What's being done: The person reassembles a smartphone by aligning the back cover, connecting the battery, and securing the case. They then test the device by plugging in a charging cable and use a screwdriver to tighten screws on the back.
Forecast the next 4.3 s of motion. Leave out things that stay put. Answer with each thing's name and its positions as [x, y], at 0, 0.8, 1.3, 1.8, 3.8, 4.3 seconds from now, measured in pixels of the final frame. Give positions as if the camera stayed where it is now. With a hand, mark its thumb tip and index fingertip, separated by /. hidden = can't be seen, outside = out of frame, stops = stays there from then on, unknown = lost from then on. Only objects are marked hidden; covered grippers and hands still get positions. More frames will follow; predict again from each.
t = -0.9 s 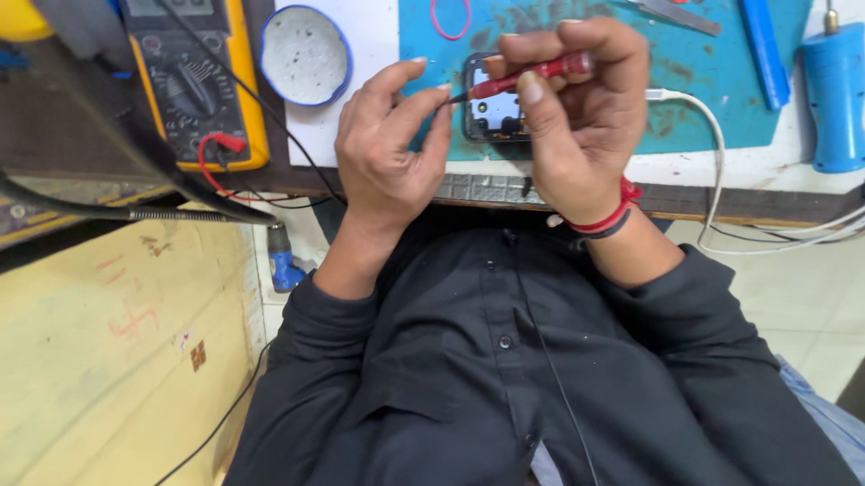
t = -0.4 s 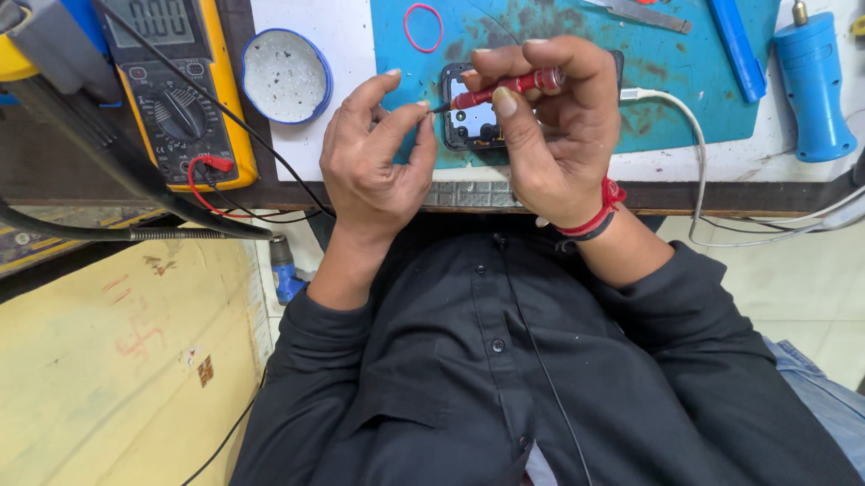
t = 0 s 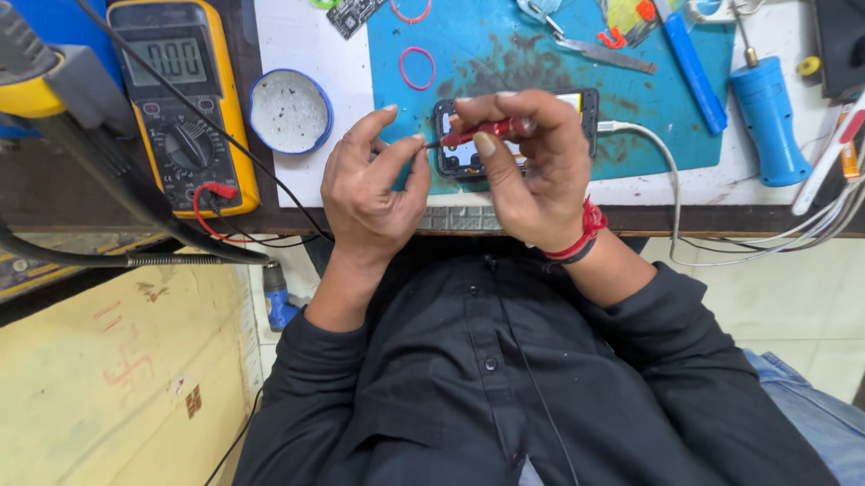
red precision screwdriver: [482, 132] [478, 149] [467, 155] [475, 140] hidden hidden
left hand: [421, 154]/[416, 138] [426, 157]/[418, 141] [429, 158]/[423, 143] [475, 188]/[420, 81] outside [381, 278]/[389, 251]
right hand: [481, 139]/[504, 101] [474, 156]/[490, 121] [465, 157]/[477, 124] [469, 144]/[463, 101] [457, 154]/[457, 135] [450, 149]/[463, 134]

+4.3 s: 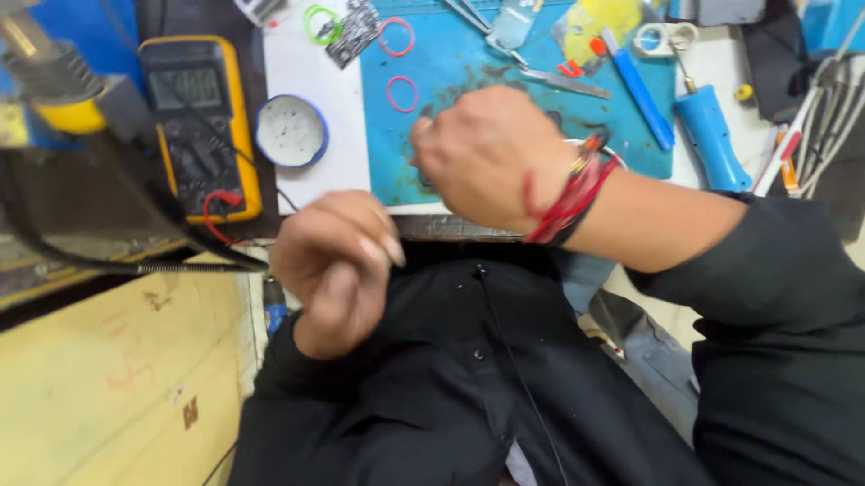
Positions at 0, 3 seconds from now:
left hand: [363, 262]/[370, 240] [275, 169]/[124, 99]
right hand: [432, 161]/[443, 149] [639, 155]/[693, 117]

